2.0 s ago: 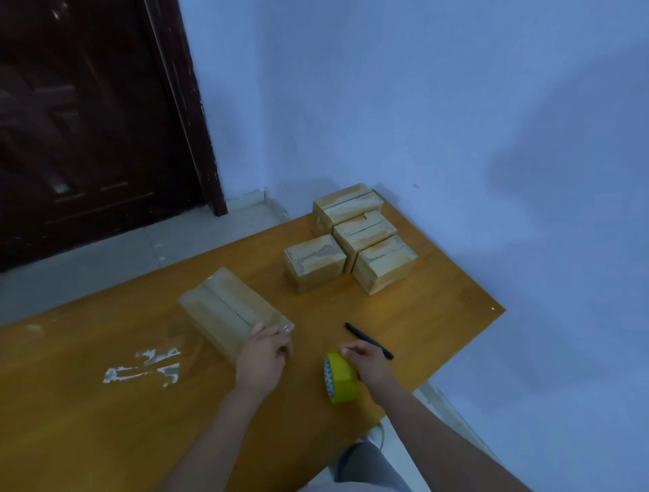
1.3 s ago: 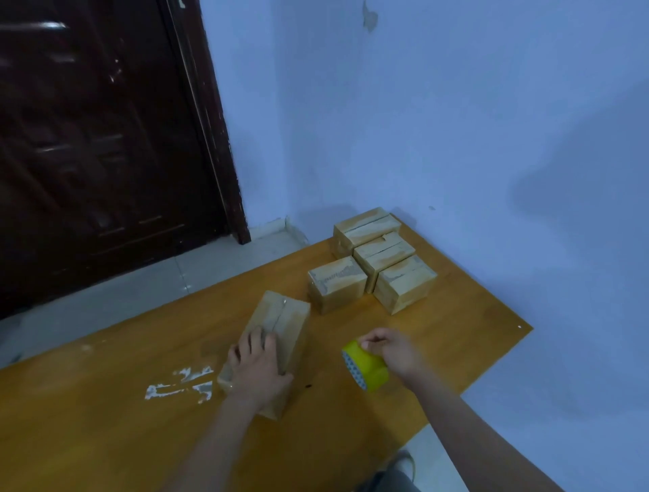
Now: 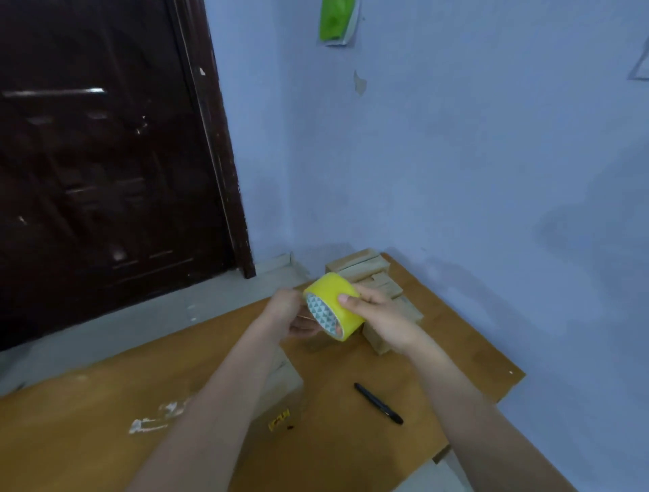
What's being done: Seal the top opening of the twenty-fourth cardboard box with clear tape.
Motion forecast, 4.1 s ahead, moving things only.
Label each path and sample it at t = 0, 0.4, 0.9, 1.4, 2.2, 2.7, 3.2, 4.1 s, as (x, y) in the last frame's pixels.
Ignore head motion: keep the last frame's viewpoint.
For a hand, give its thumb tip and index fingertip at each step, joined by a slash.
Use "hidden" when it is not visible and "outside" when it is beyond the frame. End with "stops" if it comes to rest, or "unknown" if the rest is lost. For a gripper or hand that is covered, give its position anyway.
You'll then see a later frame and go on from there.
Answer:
yellowish roll of clear tape: (334, 306) (316, 348) (312, 364) (329, 345) (307, 372) (300, 374) (308, 386) (316, 395)
left hand: (304, 301)/(317, 312) (269, 312)/(272, 316) (274, 314)/(275, 321) (291, 323)/(292, 327) (267, 343)/(270, 348) (267, 349)/(269, 354) (268, 348)/(267, 353) (267, 331)/(267, 341)
right hand: (337, 294)/(328, 297) (310, 326)/(308, 339) (315, 379)/(305, 371) (333, 340)/(326, 348) (303, 377)/(298, 378) (293, 380)/(293, 383) (302, 385)/(302, 394) (307, 392)/(308, 401)

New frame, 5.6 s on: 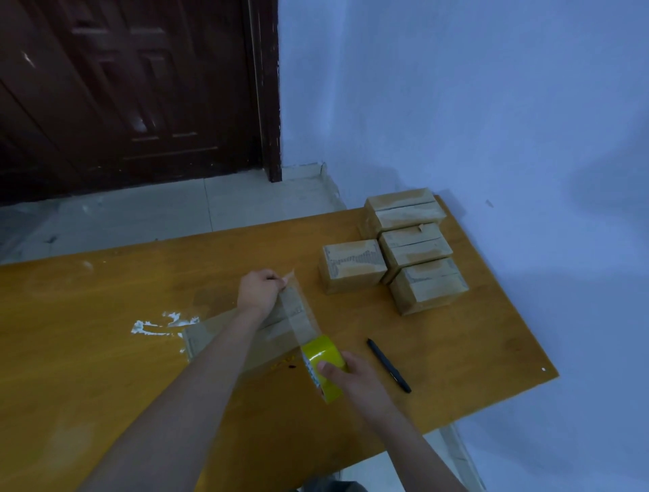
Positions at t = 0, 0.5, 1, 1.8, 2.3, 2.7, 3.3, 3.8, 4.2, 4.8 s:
yellowish roll of clear tape: (323, 368) (324, 367) (326, 371) (330, 385) (327, 402) stops
black pen-shaped cutter: (388, 365) (388, 365) (388, 365) (388, 365) (388, 365) (388, 365) (357, 368) (343, 371) (379, 360) (390, 363)
right hand: (317, 362)/(314, 368) (314, 363)/(312, 362) (313, 367)/(311, 367) (317, 383)/(324, 395) (309, 386)/(318, 403) (350, 361)/(356, 362) (359, 371)/(355, 374) (345, 368)/(351, 383) (382, 360)/(383, 364) (316, 371)/(315, 378)

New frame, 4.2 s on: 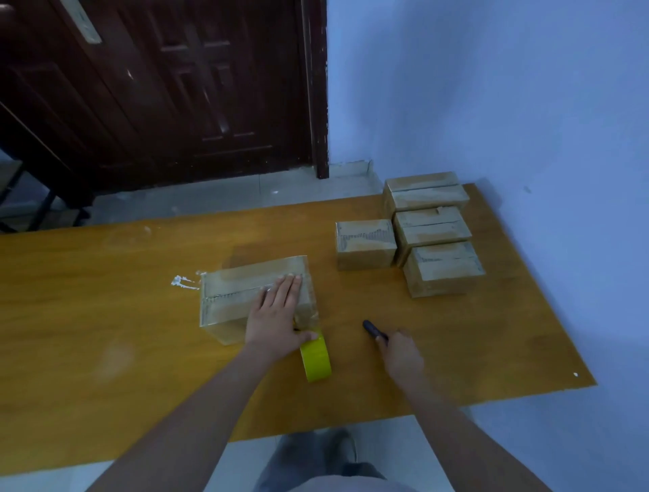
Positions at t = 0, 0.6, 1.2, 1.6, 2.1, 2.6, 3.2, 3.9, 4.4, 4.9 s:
large cardboard box: (253, 298) (253, 298) (253, 298) (248, 298) (242, 297) (243, 301) (245, 306) (246, 311) (249, 309) (244, 311)
yellowish roll of clear tape: (315, 358) (315, 358) (315, 363) (324, 352) (324, 343) (317, 342) (322, 344) (317, 341) stops
left hand: (321, 327)/(296, 269) (320, 324)/(297, 271) (307, 303)/(296, 276) (300, 314)/(289, 285) (296, 304)/(297, 290) (296, 304)/(299, 292) (302, 296)/(294, 290) (304, 292)/(303, 260) (291, 257)/(288, 264) (297, 263)/(294, 269)
right hand: (381, 333)/(384, 339) (309, 328)/(307, 334) (318, 348)/(313, 346) (328, 334)/(323, 332) (331, 324)/(326, 323) (327, 320)/(324, 320) (331, 323)/(329, 324) (326, 319)/(319, 320) stops

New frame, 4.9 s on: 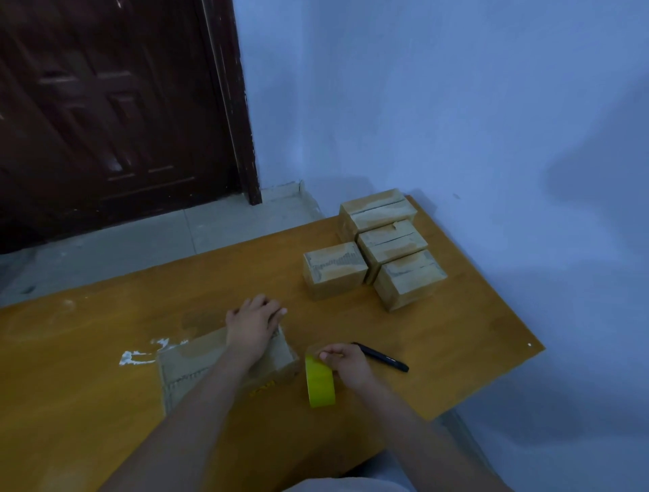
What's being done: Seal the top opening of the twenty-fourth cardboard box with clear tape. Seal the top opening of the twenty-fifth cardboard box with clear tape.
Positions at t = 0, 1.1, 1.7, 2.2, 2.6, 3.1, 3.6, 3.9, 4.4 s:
yellowish roll of clear tape: (319, 381) (323, 382) (321, 383) (320, 385) (320, 386) (319, 385) (314, 389) (315, 386) (313, 368)
left hand: (280, 306)/(275, 312) (296, 325)/(285, 336) (294, 363)/(284, 357) (293, 347)/(300, 337) (291, 351)/(296, 328) (275, 366)/(297, 332) (282, 362)/(291, 333) (284, 369)/(290, 329) (156, 344)/(162, 350)
right hand: (319, 355)/(314, 358) (323, 356)/(318, 360) (322, 356)/(316, 360) (324, 360)/(317, 363) (324, 361)/(316, 364) (321, 360)/(314, 364) (316, 364)/(309, 368) (314, 364)/(308, 370) (301, 337)/(296, 352)

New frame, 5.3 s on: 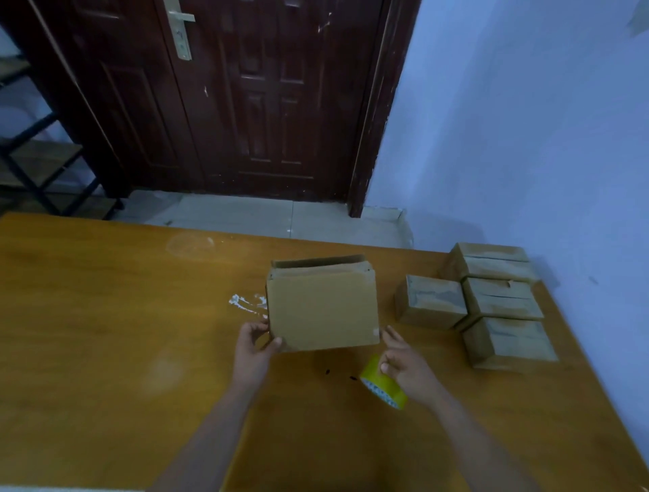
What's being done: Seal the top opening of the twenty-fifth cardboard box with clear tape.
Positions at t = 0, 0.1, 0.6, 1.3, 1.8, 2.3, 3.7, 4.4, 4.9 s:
large cardboard box: (322, 305) (323, 313) (335, 334) stops
yellowish roll of clear tape: (383, 383) (382, 388) (400, 400) (429, 323) (455, 257) (408, 268) (405, 316) (429, 317) (425, 322)
left hand: (279, 339)/(267, 332) (277, 351)/(265, 319) (254, 341)/(259, 319) (421, 287)/(394, 297) (405, 239)/(411, 247) (350, 220)/(353, 232) (309, 285)/(309, 288) (286, 297)/(285, 294) (294, 306)/(297, 302)
right hand: (375, 363)/(383, 374) (374, 370)/(381, 381) (400, 381)/(403, 391) (421, 281)/(413, 282) (479, 246)/(459, 244) (409, 253)/(406, 258) (393, 295)/(412, 309) (414, 288)/(438, 309) (408, 298)/(427, 311)

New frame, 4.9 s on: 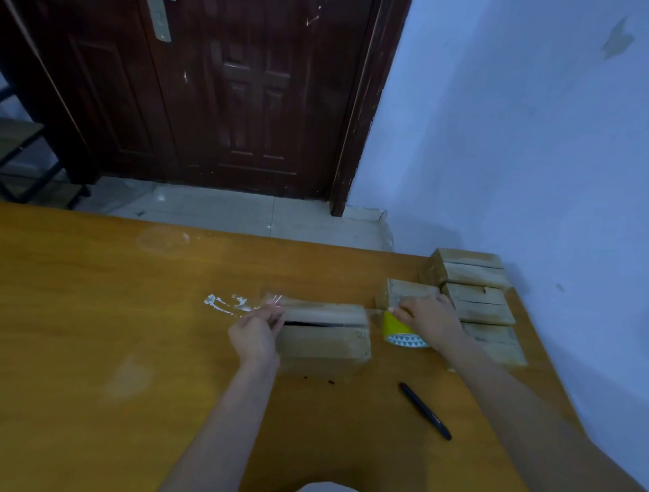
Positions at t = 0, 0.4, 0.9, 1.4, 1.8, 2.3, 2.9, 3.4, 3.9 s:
large cardboard box: (320, 338) (320, 338) (320, 338) (320, 338) (320, 338) (320, 338) (320, 338) (304, 331) (302, 332)
yellowish roll of clear tape: (406, 328) (408, 330) (388, 330) (380, 332) (378, 334) (377, 334) (375, 336) (367, 352) (365, 380)
left hand: (275, 310)/(277, 307) (265, 301)/(266, 301) (244, 309)/(249, 302) (245, 315)/(250, 309) (246, 317)/(250, 311) (238, 320)/(241, 324) (256, 327)/(255, 338) (255, 314)/(264, 321) (226, 290)/(223, 277)
right hand: (390, 304)/(408, 317) (391, 310)/(408, 321) (377, 300)/(384, 314) (363, 308)/(376, 316) (363, 309)/(375, 317) (363, 309)/(373, 317) (362, 309)/(370, 320) (359, 318)/(367, 337) (360, 367)/(354, 362)

